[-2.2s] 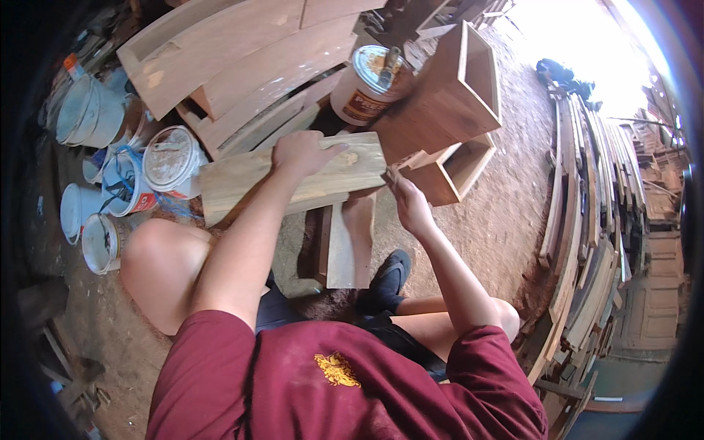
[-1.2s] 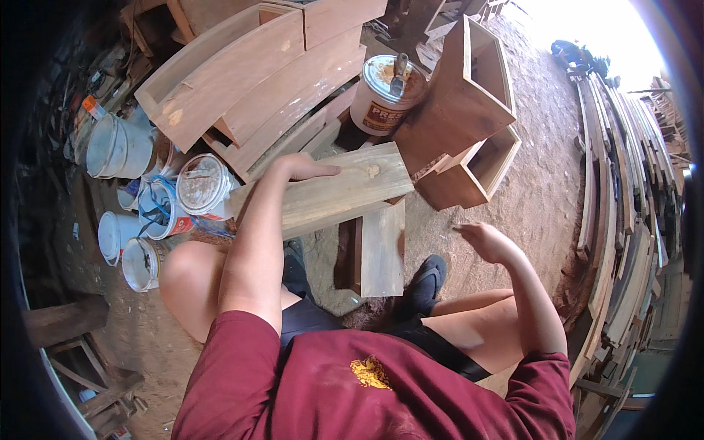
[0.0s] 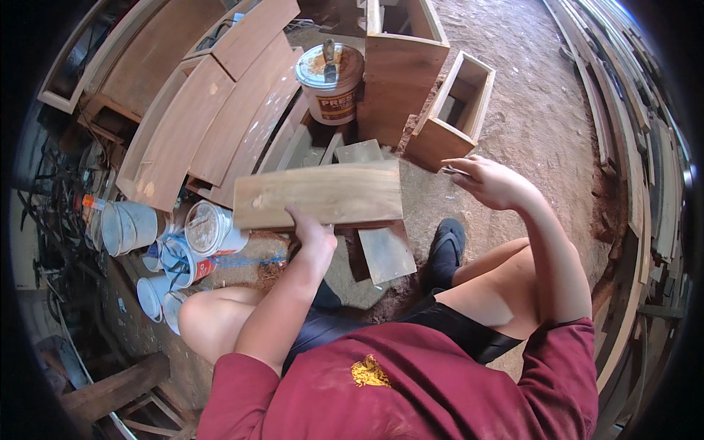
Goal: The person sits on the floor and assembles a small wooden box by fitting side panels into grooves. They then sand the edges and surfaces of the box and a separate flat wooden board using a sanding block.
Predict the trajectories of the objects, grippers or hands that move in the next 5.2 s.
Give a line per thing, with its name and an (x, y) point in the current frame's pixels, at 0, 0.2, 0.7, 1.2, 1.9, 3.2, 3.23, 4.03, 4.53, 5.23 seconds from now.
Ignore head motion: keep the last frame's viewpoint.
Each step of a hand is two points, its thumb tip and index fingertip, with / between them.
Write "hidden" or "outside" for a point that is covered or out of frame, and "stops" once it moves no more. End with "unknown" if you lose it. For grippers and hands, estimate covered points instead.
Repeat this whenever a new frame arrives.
long wooden box with a pale knotted side: (319, 197) (319, 198) (316, 200) (318, 199) (317, 200) (322, 199) (322, 198) (325, 195) (315, 206) (336, 189)
small folded piece of sandpaper: (450, 169) (431, 164) (408, 195) (392, 154) (395, 161) (418, 163) (421, 147) (407, 145) (386, 149) (409, 173)
left hand: (288, 202)/(307, 200) (317, 208)/(341, 219) (348, 157)/(339, 159) (359, 158)/(346, 171) (359, 156)/(346, 169) (362, 158)/(350, 168) (361, 158)/(350, 168) (363, 157)/(353, 168) (279, 167)/(259, 169) (274, 154)/(266, 159)
right hand: (455, 178)/(447, 162) (432, 174)/(425, 161) (410, 201)/(413, 186) (392, 159)/(409, 138) (390, 172)/(408, 145) (424, 161)/(437, 164) (426, 151)/(438, 157) (407, 141)/(417, 154) (389, 149)/(394, 157) (410, 172)/(410, 183)

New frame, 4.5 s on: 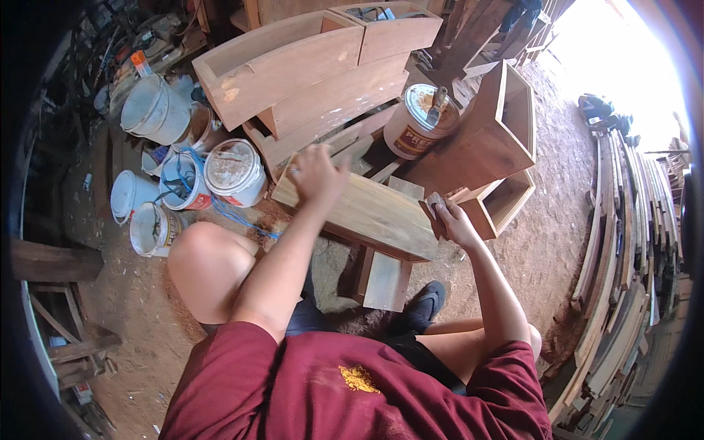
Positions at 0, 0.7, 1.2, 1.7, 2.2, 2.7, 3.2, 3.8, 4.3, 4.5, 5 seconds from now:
long wooden box with a pale knotted side: (357, 213) (377, 209) (380, 217) (386, 212) (386, 212) (388, 211) (394, 209) (387, 209) stops
small folded piece of sandpaper: (435, 202) (444, 231) (433, 248) (426, 223) (424, 234) (416, 192) (420, 180) (416, 176) (417, 169) (419, 200) (423, 212)
left hand: (348, 162)/(328, 151) (346, 148)/(330, 146) (353, 147)/(343, 153) (366, 145)/(366, 151) (372, 144)/(370, 151) (377, 146)/(373, 151) (389, 148)/(384, 151) stops
right hand: (439, 204)/(436, 212) (448, 232)/(439, 239) (437, 252)/(437, 249) (423, 234)/(433, 212) (424, 236)/(436, 216) (418, 197)/(429, 182) (419, 183)/(430, 173) (417, 178)/(426, 171) (418, 173)/(425, 166) (418, 203)/(430, 193) (423, 222)/(432, 207)

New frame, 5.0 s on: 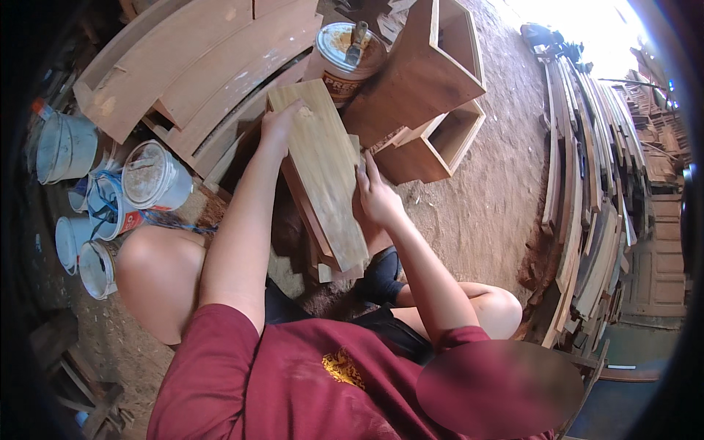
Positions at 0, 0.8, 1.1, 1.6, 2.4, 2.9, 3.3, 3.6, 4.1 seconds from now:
small folded piece of sandpaper: (362, 165) (354, 140) (361, 133) (350, 120) (354, 132) (362, 142) (358, 154) (348, 129) (380, 203)
right hand: (363, 176)/(372, 157) (353, 142)/(354, 150) (353, 136)/(354, 147) (348, 121)/(357, 127) (355, 133)/(363, 132) (362, 139)/(367, 144) (356, 153)/(367, 155) (351, 132)/(358, 132) (375, 209)/(386, 195)

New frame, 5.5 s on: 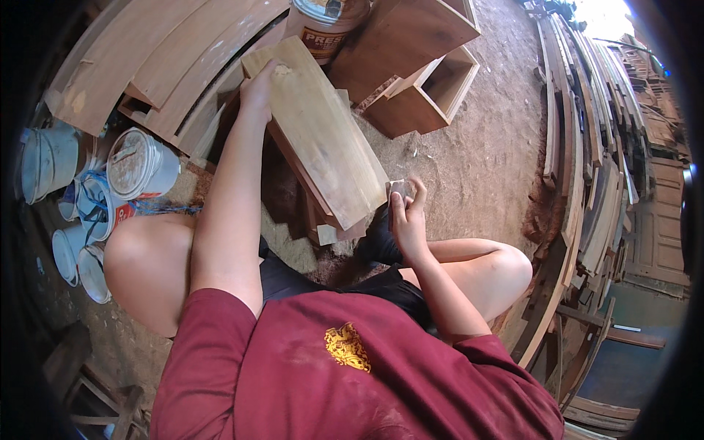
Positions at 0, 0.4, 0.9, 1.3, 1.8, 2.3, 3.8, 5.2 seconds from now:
small folded piece of sandpaper: (397, 189) (385, 193) (384, 195) (372, 209) (375, 204) (372, 210) (394, 200) (395, 208)
left hand: (270, 60)/(271, 65) (271, 59)/(269, 67) (275, 61)/(273, 67) (298, 70)/(255, 68) (397, 155)/(363, 147) (391, 148)/(363, 145) (394, 149)/(366, 145) (386, 142)/(365, 145)
right hand: (397, 193)/(403, 184) (371, 212)/(381, 180) (376, 215)/(383, 184) (369, 224)/(378, 189) (378, 215)/(377, 191) (375, 220)/(375, 197) (388, 199)/(403, 189) (383, 203)/(401, 196)

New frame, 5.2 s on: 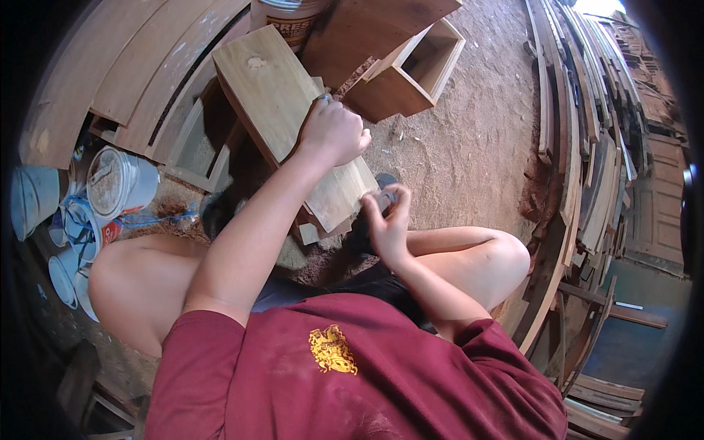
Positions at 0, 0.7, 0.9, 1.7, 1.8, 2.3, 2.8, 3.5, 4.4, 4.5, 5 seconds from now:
small folded piece of sandpaper: (381, 200) (383, 188) (382, 191) (382, 189) (382, 205) (379, 190) (378, 186) (382, 199) (379, 200) (372, 178) (378, 183)

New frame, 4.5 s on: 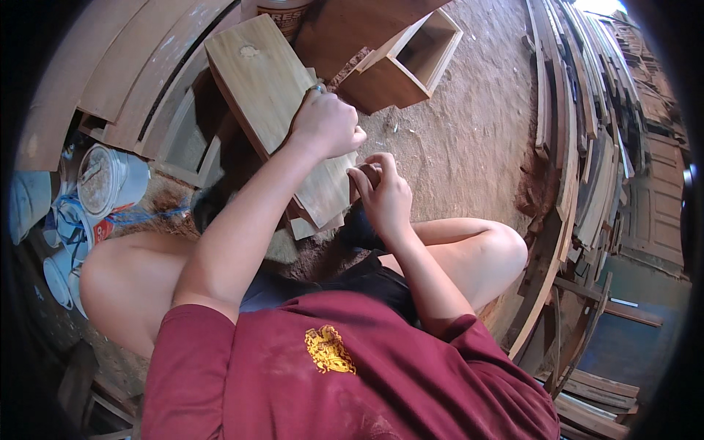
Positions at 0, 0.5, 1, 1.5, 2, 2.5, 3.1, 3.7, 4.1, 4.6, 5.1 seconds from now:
small folded piece of sandpaper: (365, 173) (372, 178) (375, 186) (370, 180) (368, 170) (366, 162) (355, 144) (345, 126) (321, 68) (322, 80) (348, 129)
left hand: (356, 130)/(339, 132) (356, 129)/(341, 134) (355, 129)/(342, 132) (353, 111)/(336, 117) (350, 100)/(335, 106) (325, 60)/(324, 66) (290, 54)/(301, 51) (276, 56)/(300, 59) (281, 53)/(300, 57) (278, 56)/(298, 59) (282, 54)/(291, 52)
right hand: (355, 181)/(375, 172) (357, 180)/(375, 175) (362, 183)/(378, 181) (358, 182)/(374, 182) (354, 165)/(371, 165) (353, 157)/(367, 159) (342, 142)/(357, 141) (332, 122)/(349, 122) (311, 70)/(329, 71) (312, 82)/(329, 81) (335, 129)/(350, 125)

